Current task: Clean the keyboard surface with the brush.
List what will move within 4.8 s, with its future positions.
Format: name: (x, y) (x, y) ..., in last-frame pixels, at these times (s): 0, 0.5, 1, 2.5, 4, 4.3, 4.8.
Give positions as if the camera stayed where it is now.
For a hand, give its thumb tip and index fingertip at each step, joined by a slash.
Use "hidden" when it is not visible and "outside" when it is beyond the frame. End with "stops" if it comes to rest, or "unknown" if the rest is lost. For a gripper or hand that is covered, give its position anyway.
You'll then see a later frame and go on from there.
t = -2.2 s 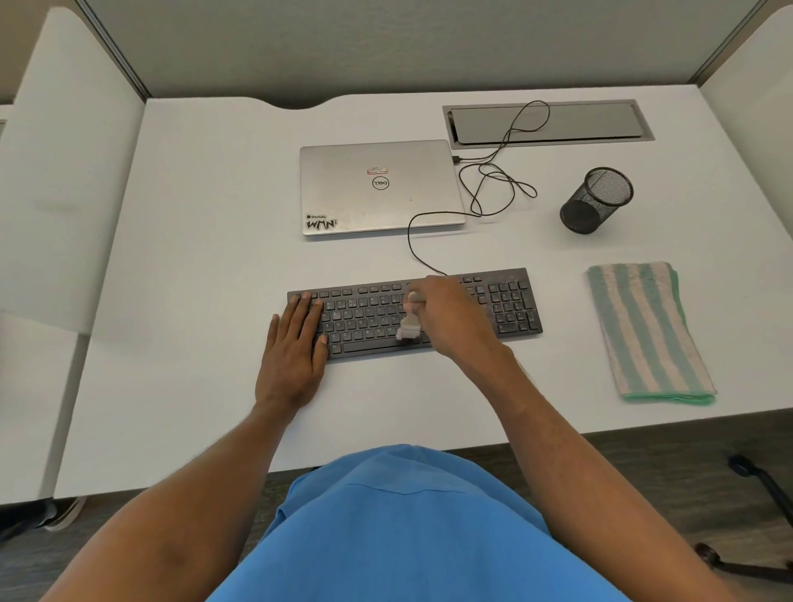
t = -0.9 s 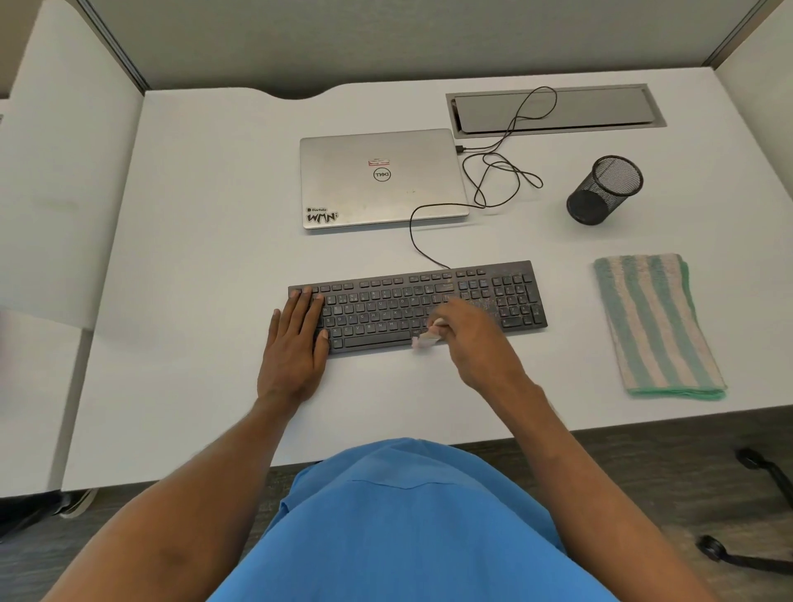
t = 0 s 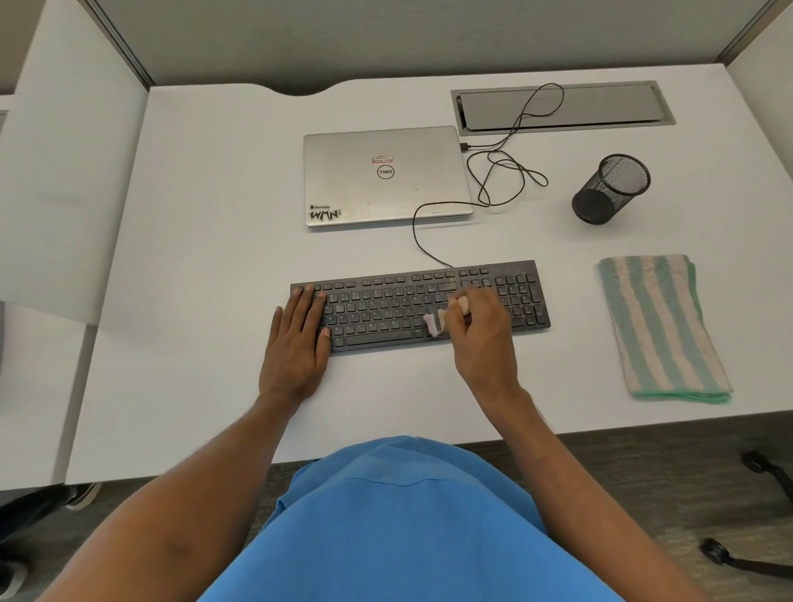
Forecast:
small cleaning brush: (445, 317) (449, 315) (450, 325) (450, 304) (443, 302) (445, 296) (470, 296)
right hand: (457, 302)/(451, 307) (463, 301)/(459, 306) (464, 314)/(458, 318) (461, 286)/(454, 282) (459, 286)/(448, 284) (460, 280)/(451, 283) (479, 281)/(469, 281)

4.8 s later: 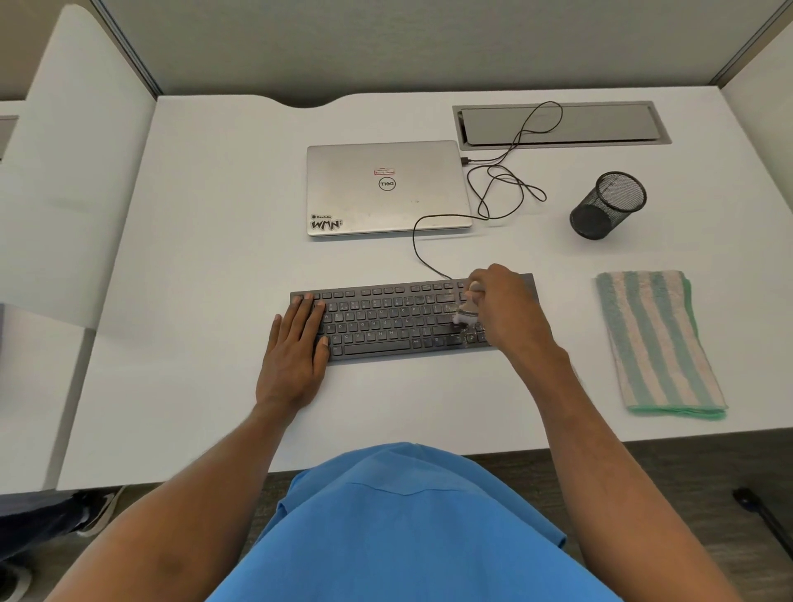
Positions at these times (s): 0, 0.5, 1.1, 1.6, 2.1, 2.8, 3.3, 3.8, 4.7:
small cleaning brush: (468, 308) (463, 320) (466, 302) (426, 281) (435, 275) (448, 271) (425, 273) (434, 286) (455, 287)
right hand: (477, 293)/(468, 294) (467, 301)/(460, 296) (481, 285)/(471, 289) (442, 269)/(435, 275) (454, 261)/(444, 269) (462, 244)/(463, 257) (437, 259)/(428, 263) (457, 274)/(440, 279) (466, 267)/(458, 269)

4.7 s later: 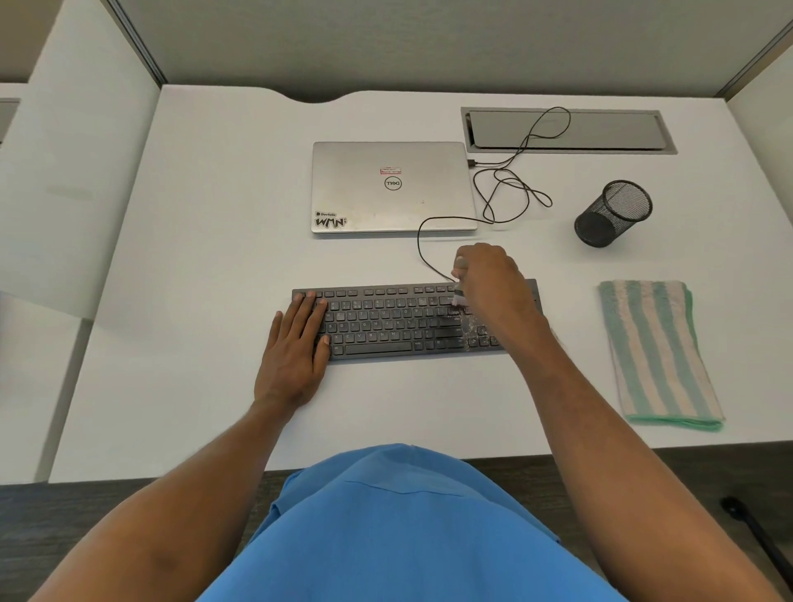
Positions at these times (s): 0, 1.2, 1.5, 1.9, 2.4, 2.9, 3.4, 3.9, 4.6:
small cleaning brush: (460, 290) (452, 290) (453, 302) (450, 300) (438, 304) (440, 302) (448, 300) (464, 286) (463, 289)
right hand: (471, 271)/(463, 272) (464, 265)/(462, 277) (464, 270)/(466, 284) (462, 277)/(462, 289) (453, 288)/(441, 294) (459, 290)/(447, 294) (463, 285)/(450, 291) (475, 279)/(465, 281) (472, 268)/(471, 277)

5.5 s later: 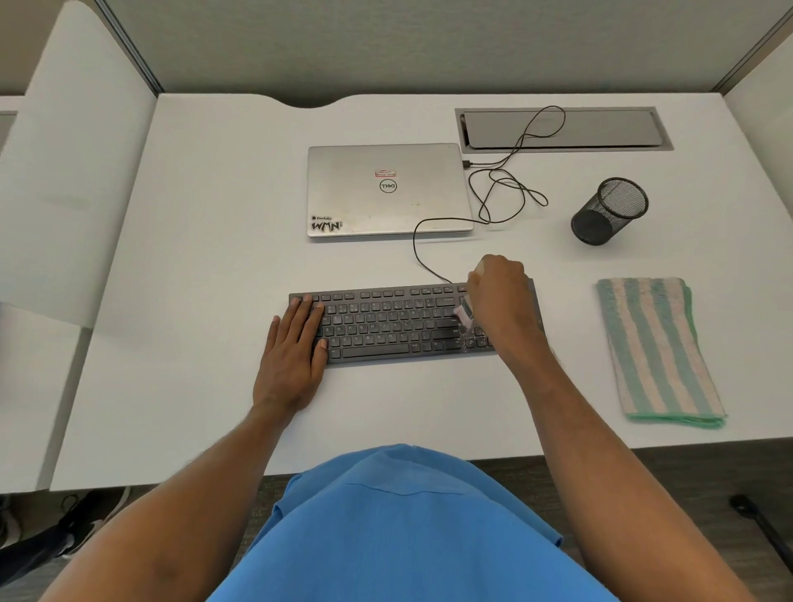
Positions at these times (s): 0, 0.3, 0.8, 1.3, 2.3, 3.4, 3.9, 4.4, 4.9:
small cleaning brush: (466, 308) (461, 308) (427, 309) (436, 313) (456, 313) stops
right hand: (481, 268)/(482, 285) (475, 282)/(473, 297) (441, 296)/(435, 303) (451, 296)/(442, 302) (463, 295)/(454, 293) (473, 299)/(462, 308) (469, 292)/(457, 296) (471, 288)/(461, 289) (471, 295)/(458, 297)

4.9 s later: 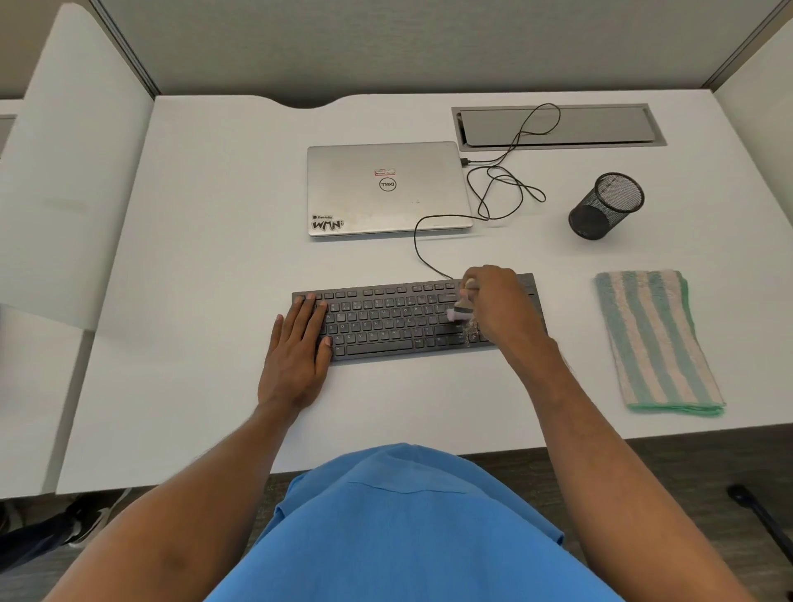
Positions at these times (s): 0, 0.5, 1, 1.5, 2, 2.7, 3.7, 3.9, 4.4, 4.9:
small cleaning brush: (462, 305) (460, 318) (454, 326) (454, 327) (455, 341) (476, 336) (469, 314) (471, 284) (478, 266) (471, 268)
right hand: (474, 289)/(461, 292) (471, 297)/(458, 297) (471, 312)/(462, 316) (479, 319)/(467, 322) (468, 329)/(460, 336) (492, 318)/(489, 330) (484, 278)/(484, 298) (491, 261)/(492, 281) (494, 243)/(492, 257) (483, 253)/(477, 257)

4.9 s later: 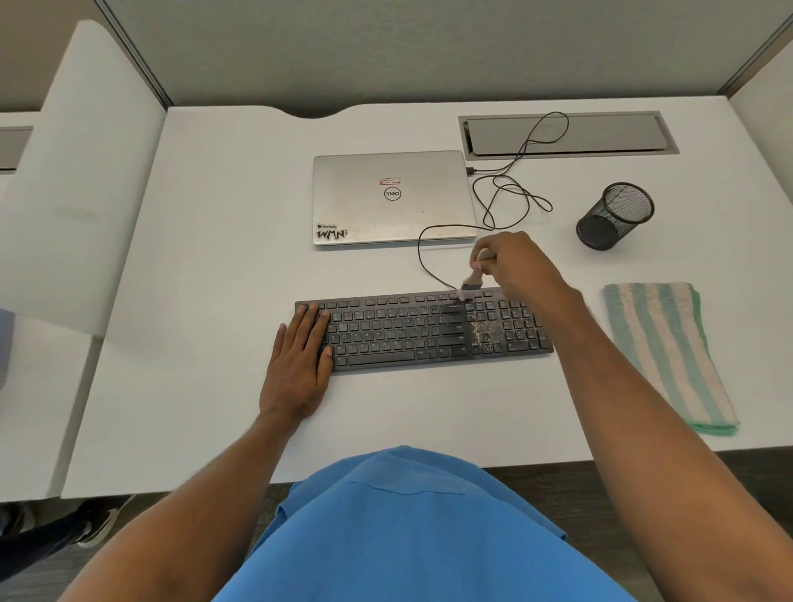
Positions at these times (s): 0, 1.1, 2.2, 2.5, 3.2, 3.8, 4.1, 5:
small cleaning brush: (473, 279) (467, 288) (474, 278) (479, 274) (479, 284) (490, 286) stops
right hand: (486, 264)/(480, 269) (479, 274)/(470, 277) (488, 257)/(486, 269) (490, 249)/(491, 262) (491, 258)/(492, 271) (503, 258)/(502, 271) stops

